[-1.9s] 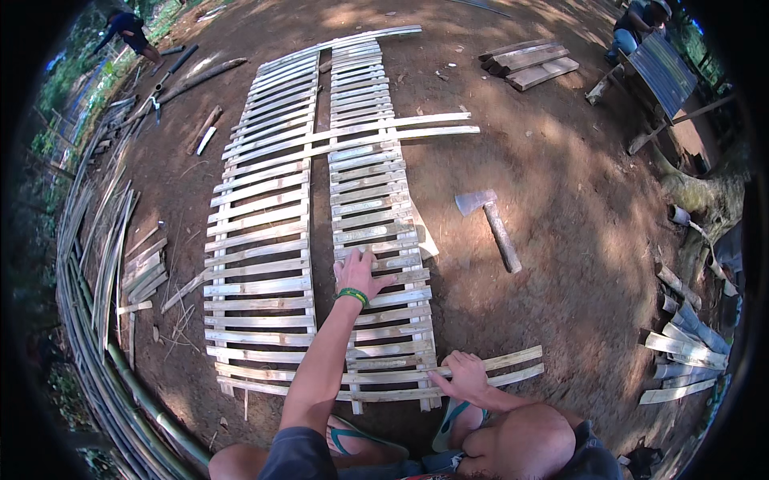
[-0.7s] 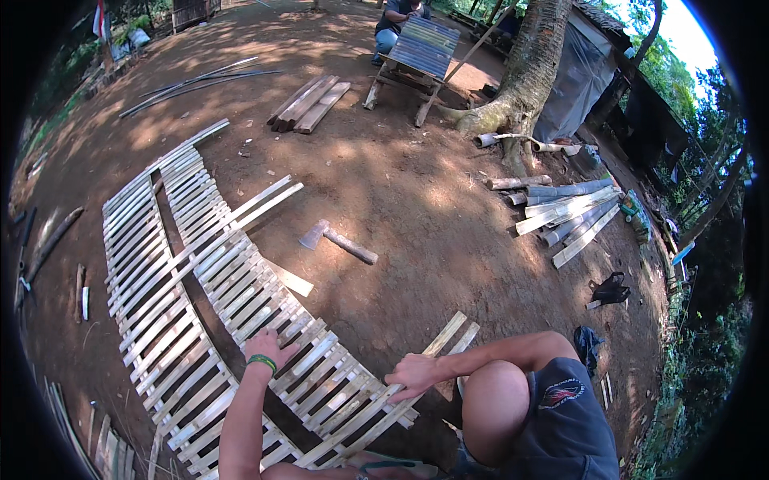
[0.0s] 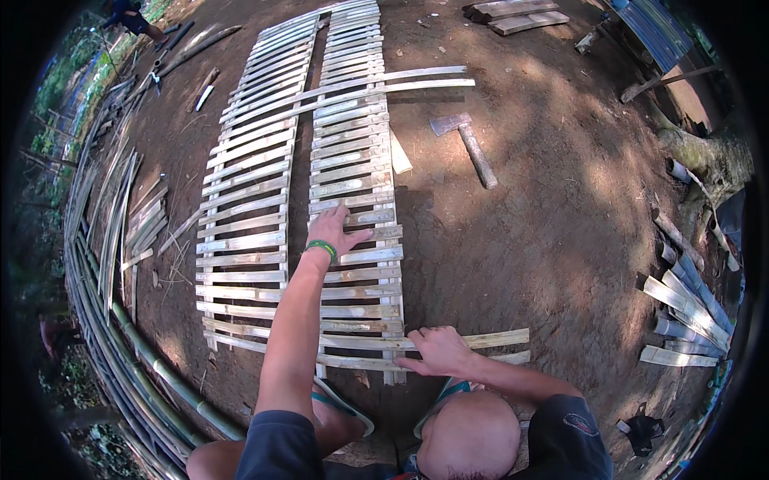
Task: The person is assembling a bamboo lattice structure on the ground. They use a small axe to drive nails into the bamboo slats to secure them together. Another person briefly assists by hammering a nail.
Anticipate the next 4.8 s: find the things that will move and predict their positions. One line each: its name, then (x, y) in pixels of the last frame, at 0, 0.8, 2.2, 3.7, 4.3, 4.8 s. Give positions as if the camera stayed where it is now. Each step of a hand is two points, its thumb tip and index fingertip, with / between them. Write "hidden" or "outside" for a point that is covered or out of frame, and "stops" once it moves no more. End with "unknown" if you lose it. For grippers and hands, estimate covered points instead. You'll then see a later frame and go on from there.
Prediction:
small axe with wooden handle: (470, 143) (470, 143) (483, 290) (383, 99) (380, 74) (379, 103)
bamboo slat lattice: (306, 107) (308, 125) (316, 122) stops
left hand: (370, 234)/(346, 213) (365, 271)/(342, 250) (386, 245)/(366, 203) (372, 160)/(361, 138) stops
right hand: (399, 368)/(421, 350) (407, 315)/(417, 308) (502, 330)/(500, 323) (407, 130)/(424, 138) (401, 106)/(417, 120) (409, 141)/(426, 141)

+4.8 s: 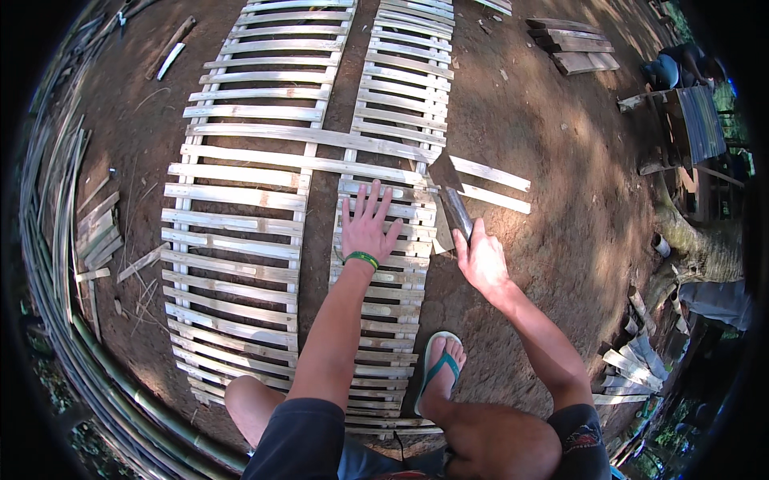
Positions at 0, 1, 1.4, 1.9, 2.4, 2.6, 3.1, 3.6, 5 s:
small axe with wooden handle: (453, 204) (448, 199) (441, 207) (466, 197) (474, 218) (511, 240) (526, 265) (529, 291) (410, 206)
right hand: (458, 233)/(474, 232) (455, 232)/(469, 231) (449, 235)/(465, 229) (468, 230)/(479, 232) (470, 246)/(478, 239) (505, 269)/(516, 262) (521, 297)/(538, 284) (520, 319)/(535, 315) (423, 235)/(428, 238)

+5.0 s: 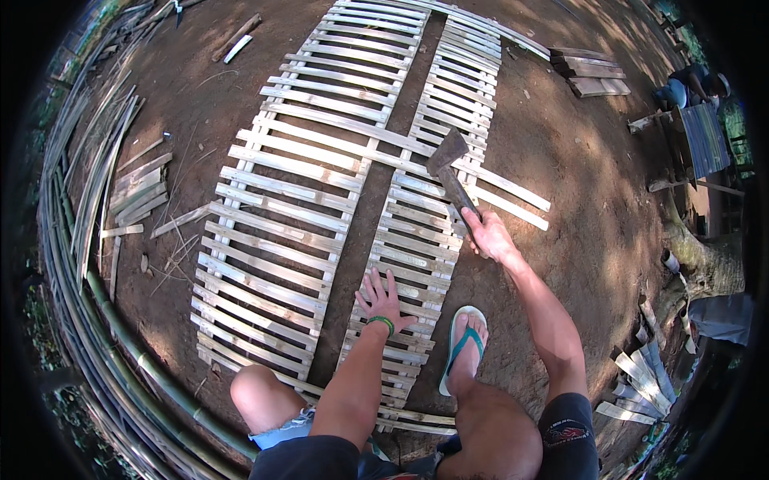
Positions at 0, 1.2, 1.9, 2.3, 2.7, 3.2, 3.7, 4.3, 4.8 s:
small axe with wooden handle: (454, 186) (430, 147) (424, 174) (434, 172) (553, 284) (540, 275) stops
bamboo slat lattice: (389, 151) (389, 151) (389, 151) (389, 151) (389, 151) (389, 151) (389, 151) (382, 163) (382, 168)
flat pale wooden plank: (463, 208) (463, 208) (463, 208) (463, 208) (463, 208) (463, 208) (462, 194) (460, 187) (469, 172)
right hand: (464, 210)/(466, 218) (445, 168)/(456, 181) (442, 192)/(454, 190) (447, 197)/(459, 198) (537, 307)/(547, 307) (471, 244)/(484, 224) (465, 240)/(480, 224) (467, 241)/(480, 233) (476, 252)/(485, 248)

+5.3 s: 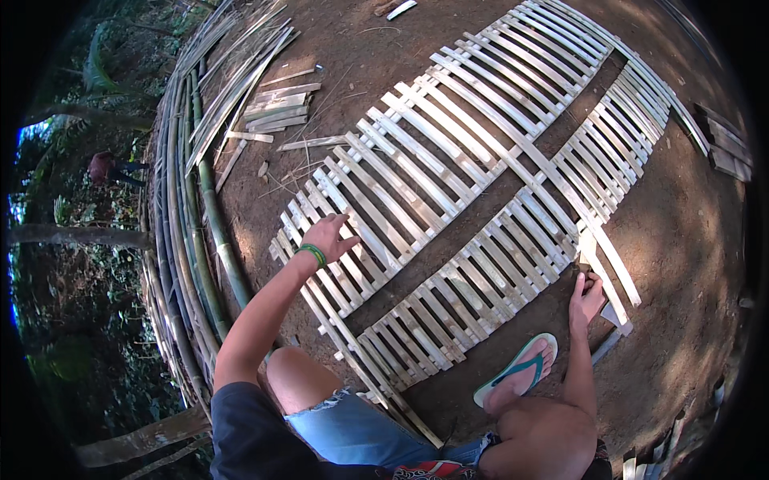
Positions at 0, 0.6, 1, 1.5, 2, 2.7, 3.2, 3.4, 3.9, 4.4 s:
small axe with wooden handle: (614, 335) (614, 335) (614, 335) (614, 335) (614, 335) (621, 354) (695, 362) (673, 285) (617, 243) (625, 236)
left hand: (361, 242)/(350, 218) (334, 272)/(325, 284) (326, 276)/(321, 278) (320, 279)/(319, 289) (434, 282)/(429, 232) (504, 257)/(488, 213) (529, 234)/(515, 197) (531, 242)/(532, 207) (535, 247)/(540, 217) (533, 245)/(539, 215)
right hand: (579, 276)/(587, 277) (581, 384)/(590, 381) (591, 360)/(604, 355) (604, 363)/(613, 361) (596, 330)/(614, 334) (607, 387)/(626, 374) (673, 387)/(669, 386) (663, 301)/(652, 312) (612, 254)/(609, 266) (614, 255)/(616, 261)

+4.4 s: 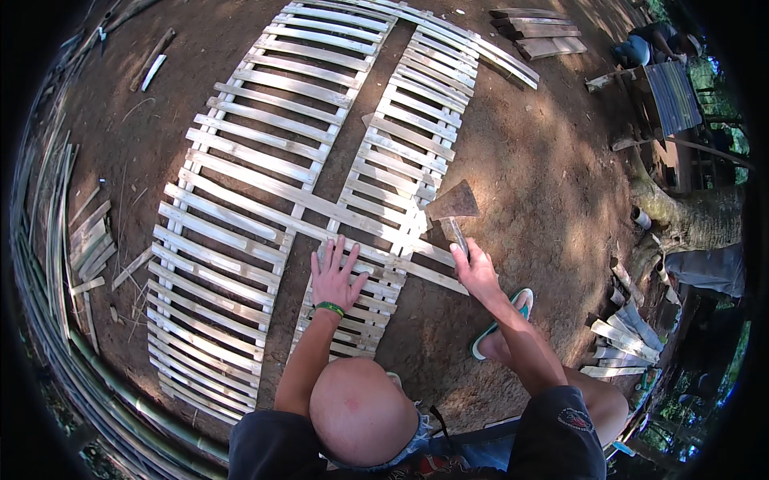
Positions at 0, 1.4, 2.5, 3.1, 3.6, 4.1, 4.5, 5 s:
small axe with wooden handle: (455, 230) (431, 246) (450, 213) (439, 228) (443, 228) (472, 206) (461, 185) (461, 178)
right hand: (451, 249)/(457, 249) (434, 256)/(446, 251) (442, 216)/(448, 224) (441, 234)/(455, 232) (443, 233)/(451, 236) (463, 213)/(468, 227) (452, 193)/(457, 204) (446, 194)/(455, 204)

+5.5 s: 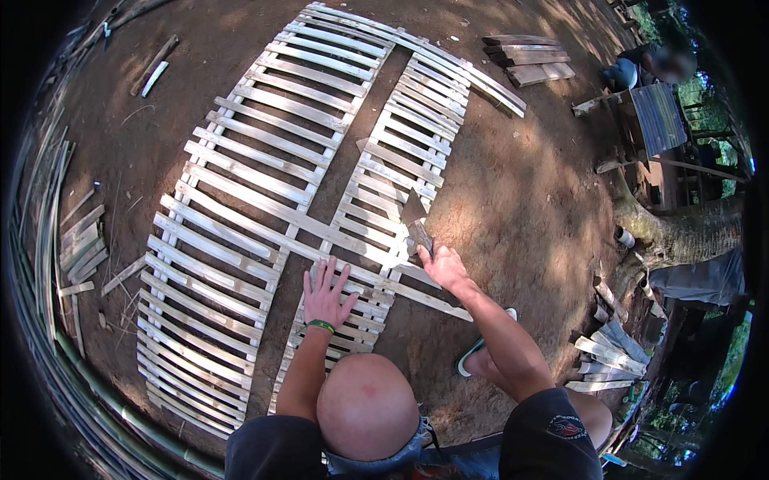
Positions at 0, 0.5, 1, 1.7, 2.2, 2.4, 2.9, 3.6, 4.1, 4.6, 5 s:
small axe with wooden handle: (421, 233) (440, 227) (438, 210) (426, 206) (457, 185) (470, 147) (454, 172) (492, 219) stops
right hand: (420, 240)/(432, 242) (438, 221)/(447, 235) (433, 215)/(440, 228) (425, 208)/(434, 220) (447, 189)/(446, 208) (460, 154)/(456, 172) (442, 181)/(444, 199) (451, 236)/(467, 221) (403, 254)/(423, 227) (407, 196)/(418, 194) (429, 182)/(407, 189)

